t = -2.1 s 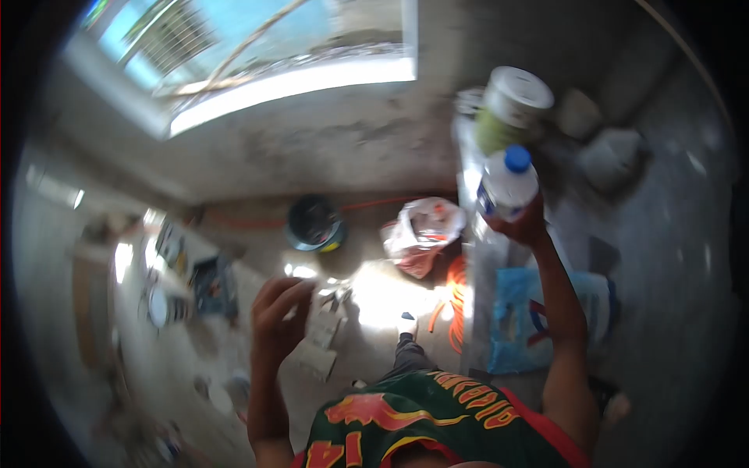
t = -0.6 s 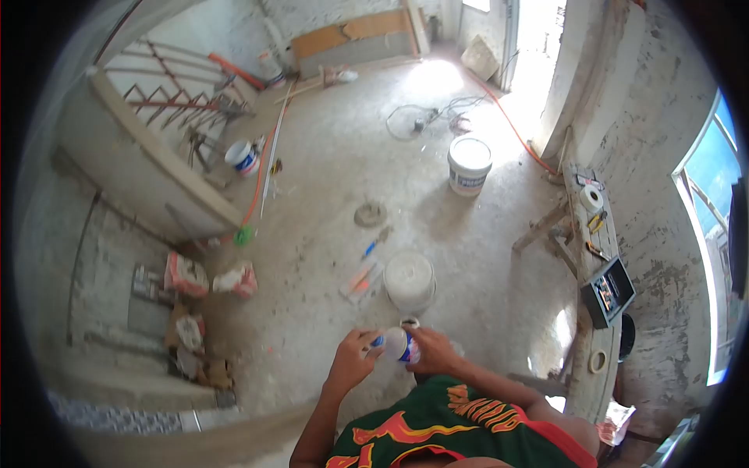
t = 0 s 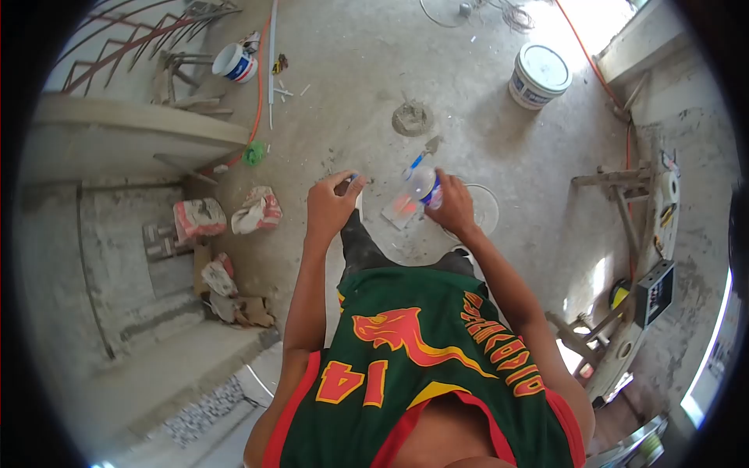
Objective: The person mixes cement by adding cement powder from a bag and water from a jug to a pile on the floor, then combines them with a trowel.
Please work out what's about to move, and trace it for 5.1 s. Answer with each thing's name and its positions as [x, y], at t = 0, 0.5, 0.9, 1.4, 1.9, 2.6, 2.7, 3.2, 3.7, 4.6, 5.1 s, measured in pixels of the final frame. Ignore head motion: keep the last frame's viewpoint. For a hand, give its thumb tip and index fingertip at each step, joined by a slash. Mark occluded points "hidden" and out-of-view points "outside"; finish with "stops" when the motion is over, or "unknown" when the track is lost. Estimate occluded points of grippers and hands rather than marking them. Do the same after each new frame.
clear plastic water bottle: [428, 190] [402, 130] [402, 135] [402, 133] [408, 134] [408, 131] [406, 129] [403, 126] [404, 122] [422, 93] [393, 104]
blue bottle cap: [351, 179] [326, 172] [320, 169] [319, 167] [321, 170] [322, 172] [322, 171] [322, 172] [320, 169] [316, 154] [351, 72]
left hand: [363, 181]/[352, 179] [328, 171]/[328, 170] [322, 171]/[322, 169] [321, 168]/[321, 167] [324, 171]/[323, 170] [324, 172]/[323, 172] [324, 172]/[323, 172] [323, 172]/[323, 172] [323, 169]/[322, 170] [317, 155]/[319, 154] [348, 75]/[355, 73]
right hand: [430, 205]/[438, 170] [393, 133]/[412, 124] [395, 134]/[411, 130] [394, 133]/[409, 130] [400, 135]/[415, 132] [400, 133]/[414, 129] [399, 133]/[414, 128] [396, 130]/[410, 124] [395, 128]/[410, 122] [413, 92]/[419, 83] [376, 104]/[411, 90]

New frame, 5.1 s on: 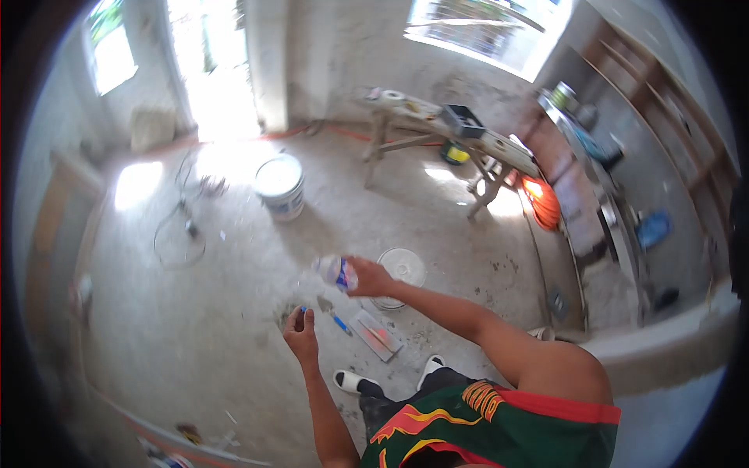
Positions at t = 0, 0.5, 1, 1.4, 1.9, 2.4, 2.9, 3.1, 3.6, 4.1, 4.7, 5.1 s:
clear plastic water bottle: [353, 276] [550, 297] [594, 299] [595, 256] [600, 224] [629, 218] [669, 238] [673, 251] [665, 265] stops
blue bottle cap: [303, 309] [512, 298] [621, 275] [611, 228] [614, 197] [637, 202] [676, 232] [679, 245] [673, 258] [674, 260] [674, 260] hidden
black flask with flip lid: hidden [669, 297] [669, 297] [669, 297] [669, 297] [669, 297] [669, 297] [669, 297] [669, 297] [669, 297] [669, 299] [652, 267]
left hand: [309, 311]/[303, 308] [534, 274]/[520, 271] [590, 282]/[594, 275] [591, 240]/[589, 236] [597, 210]/[597, 208] [604, 202]/[601, 203] [547, 221]/[542, 222] [569, 209]/[564, 211] [570, 253]/[564, 256] [581, 231]/[576, 232] [585, 228]/[579, 229] [574, 236]/[568, 236]
right hand: [348, 293]/[344, 257] [537, 307]/[543, 277] [587, 313]/[590, 289] [589, 267]/[595, 252] [598, 233]/[598, 223] [625, 222]/[629, 218] [665, 237]/[672, 238] [668, 249]/[676, 252] [661, 261]/[665, 270] [664, 270]/[670, 284] [664, 292]/[668, 299] [643, 245]/[647, 244]

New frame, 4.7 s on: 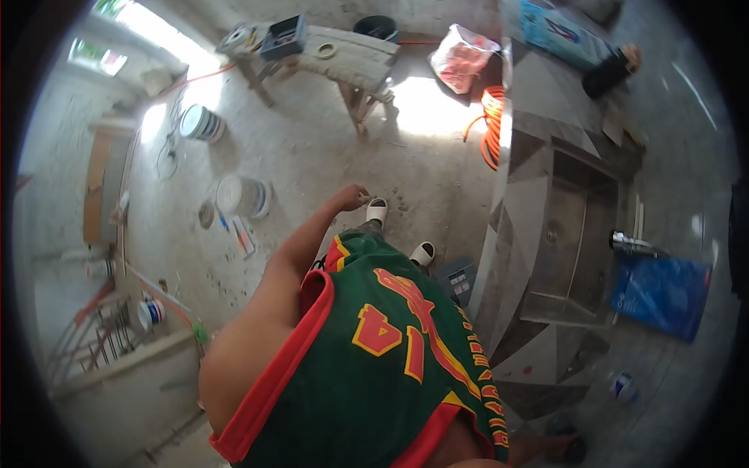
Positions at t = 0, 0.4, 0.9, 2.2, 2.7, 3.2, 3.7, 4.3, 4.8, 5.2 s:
black flask with flip lid: [565, 441] [456, 386] [213, 182] [144, 333] [127, 310] [124, 267] [128, 242] [155, 230] [166, 229] [172, 230]
left hand: [367, 199]/[365, 196] [321, 208]/[321, 205] [168, 232]/[171, 228] [140, 336]/[146, 339] [126, 317]/[124, 313] [123, 274]/[124, 270] [126, 246]/[127, 241] [152, 230]/[156, 228] [165, 230]/[166, 228] [171, 230]/[173, 228]
right hand: [573, 420]/[570, 437] [492, 319]/[528, 323] [211, 203]/[208, 162] [148, 329]/[142, 327] [135, 309]/[127, 300] [131, 270]/[125, 259] [134, 248]/[131, 235] [159, 235]/[159, 225] [164, 233]/[169, 225] [169, 232]/[174, 226]

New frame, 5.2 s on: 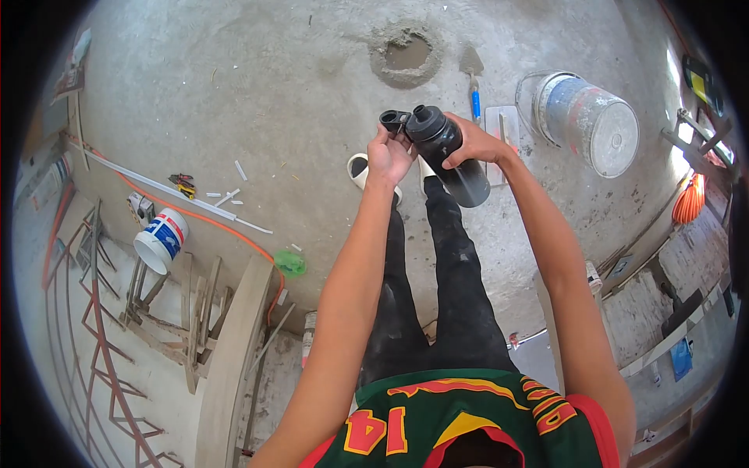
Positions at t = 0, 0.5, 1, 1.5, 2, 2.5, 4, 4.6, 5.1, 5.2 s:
black flask with flip lid: [449, 157] [450, 156] [451, 155] [455, 150] [457, 149] [459, 148] [484, 165] [570, 213] [630, 197] [641, 184]
left hand: [380, 120]/[402, 117] [382, 116]/[404, 116] [382, 115]/[404, 115] [382, 110]/[404, 111] [385, 108]/[406, 112] [386, 107]/[408, 111] [459, 165]/[486, 158] [570, 227]/[571, 200] [618, 206]/[623, 168] [537, 161]/[530, 135]
right hand: [447, 165]/[432, 123] [447, 158]/[431, 123] [446, 152]/[430, 124] [447, 143]/[431, 122] [450, 138]/[434, 120] [452, 137]/[437, 120] [480, 198]/[481, 133] [554, 239]/[591, 190] [624, 209]/[648, 198] [640, 187]/[656, 195]

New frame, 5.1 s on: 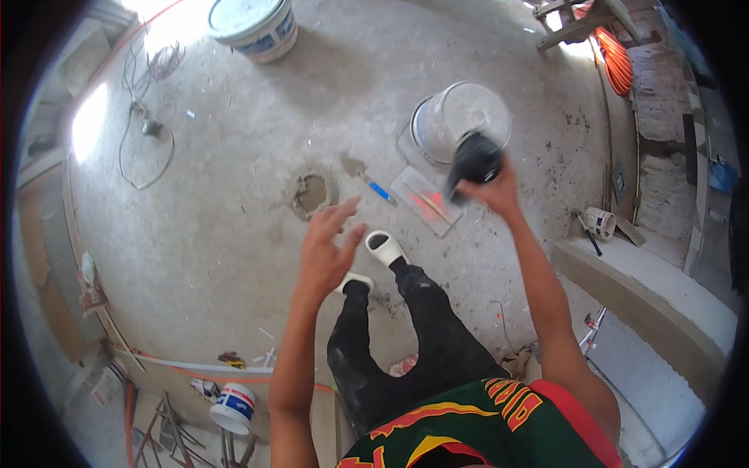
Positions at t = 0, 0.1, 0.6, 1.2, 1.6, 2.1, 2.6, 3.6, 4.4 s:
black flask with flip lid: [474, 165] [491, 137] [498, 113] stops
pointed trowel with blue handle: [366, 178] [366, 178] [366, 178] [365, 173] [416, 185] [359, 166] [283, 170] [353, 188] [346, 204]
rectangular finishing trowel: [426, 200] [426, 200] [426, 200] [426, 200] [422, 200] [365, 187] [286, 194] [279, 265] [279, 266]
left hand: [365, 227]/[357, 201] [330, 242]/[328, 228] [294, 286]/[294, 281] [340, 231]/[341, 225] [327, 230]/[328, 226] [342, 224]/[341, 211] [295, 195]/[277, 187] [275, 266]/[273, 269] [275, 264]/[271, 268]
right hand: [462, 185]/[485, 148] [477, 147]/[506, 129] [481, 125]/[502, 127] [373, 184]/[377, 179] [413, 197]/[422, 190] [359, 186]/[366, 178] [283, 192]/[288, 182] [360, 190]/[362, 182] [350, 206]/[348, 199]

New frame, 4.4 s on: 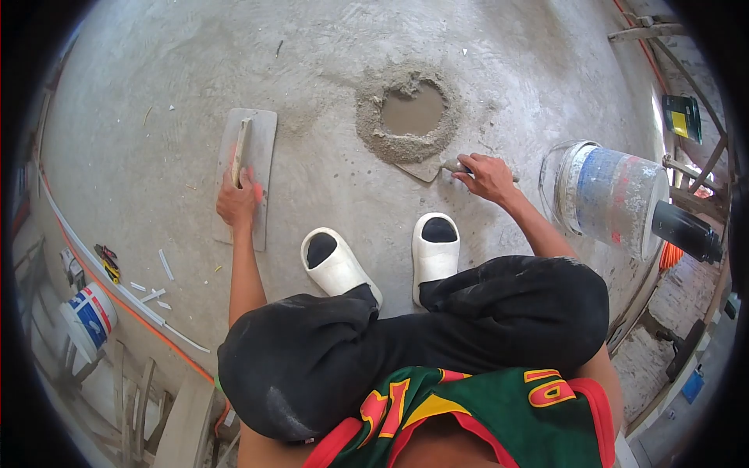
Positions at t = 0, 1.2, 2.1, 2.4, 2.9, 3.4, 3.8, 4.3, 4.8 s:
pointed trowel with blue handle: [448, 167] [435, 165] [486, 77] [469, 83] [483, 72] [443, 67] [450, 84] [478, 138] [459, 127]
right hand: [457, 176]/[463, 163] [441, 182]/[451, 172] [493, 87]/[499, 81] [477, 92]/[483, 88] [493, 84]/[496, 76] [444, 72]/[446, 65] [465, 94]/[460, 80] [499, 148]/[493, 135] [479, 133]/[480, 124]

